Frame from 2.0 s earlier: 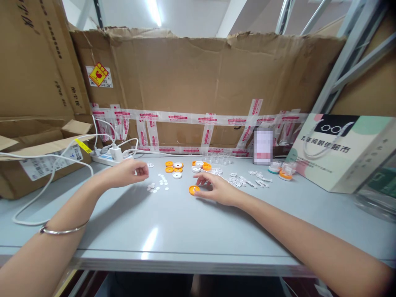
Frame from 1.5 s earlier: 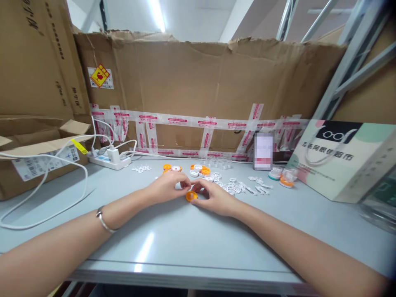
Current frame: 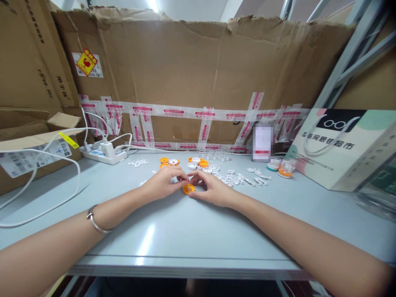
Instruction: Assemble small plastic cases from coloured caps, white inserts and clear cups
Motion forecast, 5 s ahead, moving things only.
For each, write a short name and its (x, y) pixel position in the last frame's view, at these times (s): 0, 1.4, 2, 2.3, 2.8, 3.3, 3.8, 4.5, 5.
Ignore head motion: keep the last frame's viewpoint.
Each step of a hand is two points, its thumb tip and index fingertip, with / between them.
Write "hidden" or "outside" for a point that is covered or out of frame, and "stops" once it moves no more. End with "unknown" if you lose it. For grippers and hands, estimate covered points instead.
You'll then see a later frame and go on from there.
small white gear: (159, 186) (159, 186) (159, 186) (159, 186) (159, 186) (159, 186) (160, 187) (175, 186) (185, 185)
left hand: (188, 181)/(189, 185) (183, 189)/(189, 189) (185, 189)/(190, 189) (184, 189)/(190, 189) (186, 190)/(190, 194) (168, 167)/(171, 170) (159, 186)/(160, 185) (160, 183)/(164, 188) (183, 187)/(186, 189)
right hand: (190, 195)/(186, 178) (190, 191)/(188, 183) (190, 191)/(188, 186) (190, 191)/(188, 186) (190, 190)/(188, 189) (190, 190)/(188, 189) (189, 190)/(188, 183) (189, 191)/(187, 182) (189, 190)/(184, 183)

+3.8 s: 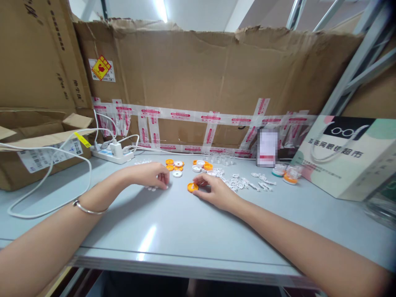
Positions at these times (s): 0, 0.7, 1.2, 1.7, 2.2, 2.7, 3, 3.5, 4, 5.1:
small white gear: (166, 187) (181, 187) (191, 187) (191, 187) (191, 187) hidden hidden hidden hidden hidden
small white gear: (165, 182) (165, 182) (165, 182) (165, 182) (165, 182) (165, 182) (166, 182) (195, 174) (189, 187) (191, 189)
left hand: (165, 187)/(166, 186) (166, 184)/(170, 189) (189, 188)/(191, 191) (186, 187)/(190, 191) (188, 192)/(191, 193) (164, 179)/(165, 181) (165, 183)/(166, 183) (191, 176)/(194, 177) (188, 188)/(190, 190) (187, 193)/(191, 194)
right hand: (194, 192)/(194, 185) (194, 192)/(192, 184) (194, 192)/(190, 185) (194, 193)/(191, 184) (193, 195)/(192, 183) (193, 188)/(193, 179) (196, 182)/(194, 177) (197, 180)/(193, 173) (198, 185)/(197, 187) (199, 189)/(193, 191)

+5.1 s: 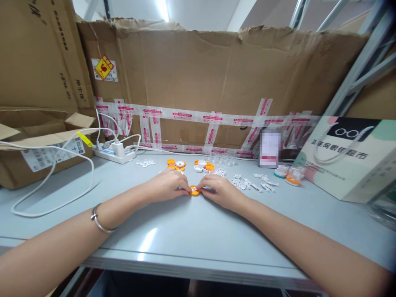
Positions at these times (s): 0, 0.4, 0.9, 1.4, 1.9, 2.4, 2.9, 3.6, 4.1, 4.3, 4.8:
white round insert: hidden hidden (209, 179) (209, 179) (209, 178) (201, 175) (198, 182) (196, 183) (196, 185) stops
left hand: (189, 193)/(193, 195) (189, 192)/(192, 194) (192, 185)/(194, 184) (195, 190)/(196, 184) (193, 186)/(196, 180) (195, 170)/(199, 174) (198, 201)/(189, 184) (198, 194)/(193, 187) stops
right hand: (201, 189)/(195, 192) (202, 188)/(197, 190) (223, 164)/(215, 163) (217, 169)/(211, 167) (209, 178)/(210, 179) (206, 172)/(203, 178) (200, 180)/(204, 184) (200, 182)/(201, 185) (201, 184)/(200, 187) (201, 184)/(200, 187) (201, 185)/(198, 191)

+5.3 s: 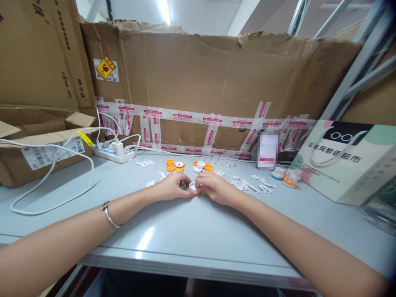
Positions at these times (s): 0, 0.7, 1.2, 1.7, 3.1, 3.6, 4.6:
white plastic stem: hidden hidden hidden hidden (228, 158) (202, 167) (182, 152)
left hand: (196, 195)/(192, 189) (198, 195)/(192, 188) (197, 193)/(192, 187) (197, 189)/(197, 184) (193, 173)/(196, 173) (199, 176)/(201, 169) (184, 158)/(185, 153)
right hand: (201, 187)/(197, 193) (202, 189)/(197, 194) (200, 188)/(198, 187) (226, 157)/(223, 158) (226, 156)/(229, 156) (203, 167)/(200, 169) (248, 186)/(249, 184)

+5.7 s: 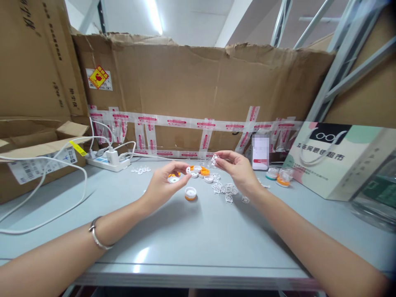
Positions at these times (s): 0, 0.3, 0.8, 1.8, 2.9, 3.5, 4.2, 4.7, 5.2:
white plastic stem: (188, 170) (190, 168) (194, 159) (194, 164) (190, 167) (185, 165) (194, 172) (193, 169) (196, 172)
white lattice basket: (214, 159) (201, 157) (197, 154) (194, 164) (190, 167) (185, 165) (194, 172) (193, 169) (196, 172)
white lattice basket: hidden hidden hidden hidden hidden (235, 192) (204, 167) (193, 168) (196, 172)
left hand: (189, 176)/(189, 169) (190, 175)/(193, 166) (194, 164)/(197, 157) (190, 168)/(194, 162) (190, 172)/(191, 166) (185, 170)/(186, 164) (192, 178)/(195, 171) (190, 173)/(196, 166) (190, 176)/(198, 169)
right hand: (215, 158)/(216, 155) (206, 155)/(209, 155) (202, 154)/(203, 143) (196, 163)/(195, 159) (192, 166)/(191, 166) (235, 193)/(238, 192) (205, 167)/(203, 166) (196, 167)/(192, 164) (195, 168)/(194, 167)

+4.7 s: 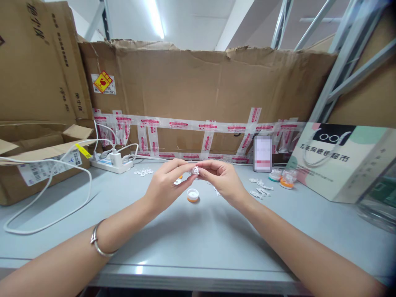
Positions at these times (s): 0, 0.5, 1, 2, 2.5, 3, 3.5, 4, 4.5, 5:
white plastic stem: (196, 171) (198, 174) (196, 168) (195, 185) (193, 188) stops
white lattice basket: (196, 171) (198, 174) (196, 168) (195, 185) hidden hidden hidden hidden hidden hidden
white lattice basket: (196, 170) (199, 174) (196, 168) (195, 185) hidden hidden hidden hidden hidden hidden
left hand: (193, 175)/(198, 167) (193, 177)/(201, 171) (190, 174)/(198, 165) (197, 201)/(193, 195) (197, 199)/(193, 194) (196, 200)/(193, 197) (196, 199)/(195, 196) (195, 199)/(197, 194) (197, 199)/(194, 197) (196, 200)/(196, 194)
right hand: (199, 169)/(194, 166) (197, 170)/(197, 169) (201, 166)/(194, 163) (195, 187)/(191, 185) (194, 190)/(190, 190) (193, 193)/(191, 193) (194, 192)/(190, 190) (192, 187)/(188, 187) (197, 188)/(192, 195) (192, 187)/(186, 190)

